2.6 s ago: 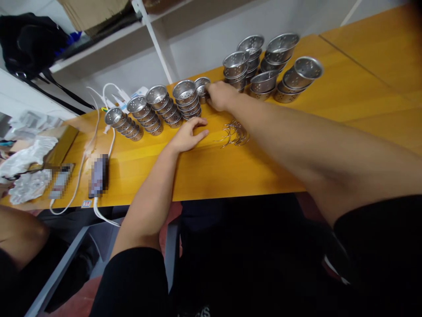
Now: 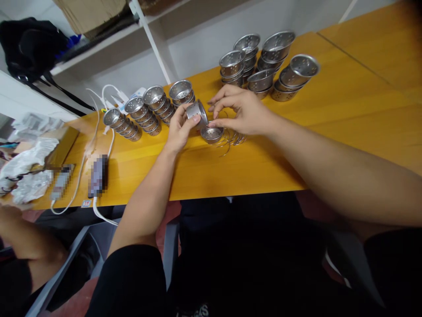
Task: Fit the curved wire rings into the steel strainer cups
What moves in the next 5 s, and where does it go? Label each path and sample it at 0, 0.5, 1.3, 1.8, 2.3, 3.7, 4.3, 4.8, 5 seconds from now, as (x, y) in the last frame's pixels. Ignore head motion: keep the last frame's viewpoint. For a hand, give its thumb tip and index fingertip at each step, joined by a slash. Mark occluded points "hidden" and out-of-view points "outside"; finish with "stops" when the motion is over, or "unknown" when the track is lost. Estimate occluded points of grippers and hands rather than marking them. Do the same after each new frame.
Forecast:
steel strainer cup: (197, 114) (199, 114) (217, 100) (211, 107) stops
steel strainer cup: (212, 134) (212, 134) (211, 130) (204, 119) (199, 121) (206, 124) (208, 127) (210, 110) (217, 89)
left hand: (193, 120)/(194, 108) (195, 123)/(195, 106) (214, 146)/(208, 113) (212, 134)/(200, 106) (213, 135)/(200, 107) (208, 137)/(209, 113) (216, 140)/(207, 116) (211, 126)/(202, 103) (215, 131)/(205, 108)
right hand: (205, 125)/(207, 119) (229, 132)/(234, 126) (214, 110)/(217, 107) (215, 102)/(210, 96) (203, 132)/(202, 131) (207, 133)/(216, 129) (225, 128)/(230, 122) (212, 120)/(211, 120) (214, 103)/(210, 105)

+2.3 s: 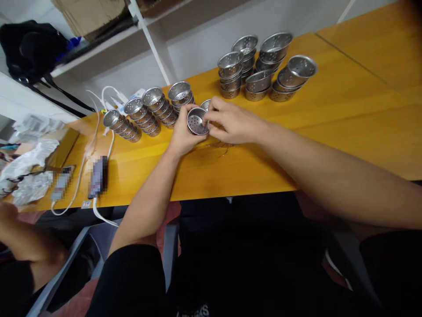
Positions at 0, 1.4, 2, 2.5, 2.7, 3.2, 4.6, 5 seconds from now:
steel strainer cup: (197, 122) (204, 124) (207, 127) (208, 111) (214, 90) (212, 94) (205, 103) (205, 103)
left hand: (212, 135)/(199, 107) (207, 137)/(207, 114) (215, 140)/(206, 117) (210, 127)/(201, 103) (214, 131)/(204, 109) (215, 134)/(209, 115) (216, 137)/(213, 125) (215, 137)/(213, 126)
right hand: (202, 132)/(201, 131) (206, 134)/(215, 130) (224, 129)/(229, 122) (210, 120)/(210, 121) (213, 104)/(209, 106) (212, 103)/(208, 102) (223, 95)/(224, 84) (240, 83)/(241, 83)

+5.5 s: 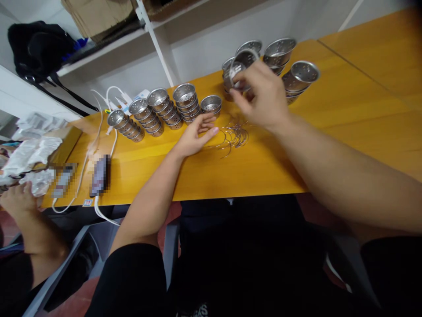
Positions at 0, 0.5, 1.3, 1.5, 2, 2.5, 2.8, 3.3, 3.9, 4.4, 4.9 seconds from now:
steel strainer cup: (242, 69) (201, 112) (201, 111) (200, 112) (210, 115) (219, 92) (213, 95) (213, 102) (213, 102) (213, 97) (213, 97)
steel strainer cup: (261, 92) (261, 92) (261, 92) (261, 92) (261, 92) (261, 92) (261, 92) (261, 92) (261, 92) (255, 92) (250, 94)
left hand: (217, 131)/(215, 118) (197, 111)/(201, 106) (206, 119)/(202, 105) (205, 120)/(198, 106) (210, 125)/(201, 113) (212, 127)/(205, 103) (214, 128)/(206, 107) (213, 133)/(207, 109) (217, 131)/(209, 121) (221, 139)/(220, 129) (219, 137)/(216, 126)
right hand: (231, 89)/(221, 86) (206, 130)/(204, 122) (206, 125)/(205, 122) (214, 117)/(212, 109) (228, 126)/(230, 120) (215, 108)/(207, 106) (215, 106)/(207, 107) (216, 118)/(210, 114) (213, 122)/(206, 112) (236, 102)/(240, 89) (235, 94)/(244, 98)

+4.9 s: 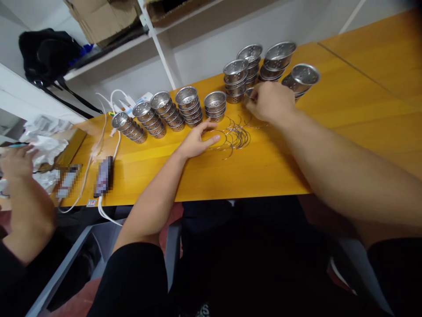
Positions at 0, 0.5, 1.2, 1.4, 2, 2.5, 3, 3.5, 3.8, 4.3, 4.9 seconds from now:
steel strainer cup: (251, 97) (208, 112) (205, 116) (204, 115) (196, 111) (203, 111) (224, 82) (214, 96) stops
steel strainer cup: (235, 70) (235, 70) (235, 70) (235, 70) (235, 70) (235, 70) (235, 70) (235, 70) (235, 70) (234, 71) (229, 65)
left hand: (221, 139)/(217, 128) (211, 126)/(207, 102) (203, 115)/(204, 102) (202, 114)/(204, 99) (188, 109)/(197, 107) (201, 122)/(194, 108) (214, 127)/(211, 120) (217, 131)/(214, 126) (218, 132)/(215, 127) (217, 133)/(215, 127) (209, 123)/(208, 108)
right hand: (237, 96)/(246, 100) (214, 132)/(204, 123) (209, 133)/(202, 122) (207, 127)/(203, 120) (211, 132)/(214, 129) (217, 125)/(219, 119) (216, 102)/(214, 102) (213, 104)/(214, 110) (210, 105)/(211, 102) (237, 90)/(234, 83) (224, 98)/(223, 99)

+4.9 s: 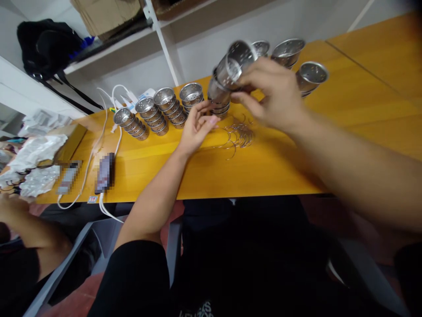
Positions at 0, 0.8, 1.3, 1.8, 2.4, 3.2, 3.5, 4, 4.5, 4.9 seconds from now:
steel strainer cup: (240, 59) (212, 119) (213, 120) (213, 119) (214, 120) (218, 85) stops
steel strainer cup: (224, 77) (199, 122) (198, 123) (199, 122) (199, 125) (202, 123) stops
left hand: (214, 121)/(212, 106) (213, 127)/(212, 113) (215, 134)/(211, 111) (215, 130)/(210, 111) (211, 115)/(208, 115) (185, 99)/(208, 115) (187, 99)/(209, 116) (190, 100)/(209, 113) (198, 106)/(208, 115) (208, 110)/(208, 114)
right hand: (231, 95)/(229, 96) (218, 143)/(216, 137) (217, 135)/(223, 129) (217, 128)/(226, 125) (219, 138)/(218, 124) (211, 101)/(217, 99) (211, 103)/(216, 99) (212, 120)/(204, 114) (206, 136)/(207, 136) (205, 132)/(215, 129)

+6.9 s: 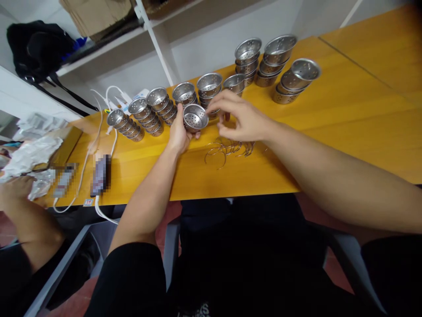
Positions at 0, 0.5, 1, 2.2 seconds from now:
steel strainer cup: (195, 118) (233, 102) (233, 107) hidden
steel strainer cup: (233, 84) (233, 84) (233, 84) (199, 117)
left hand: (177, 97)/(200, 109) (190, 100)/(209, 117) (193, 101)/(210, 119) (203, 112)/(201, 107)
right hand: (212, 128)/(202, 122) (234, 108)/(234, 109) (242, 94)/(232, 80) (206, 130)/(205, 126)

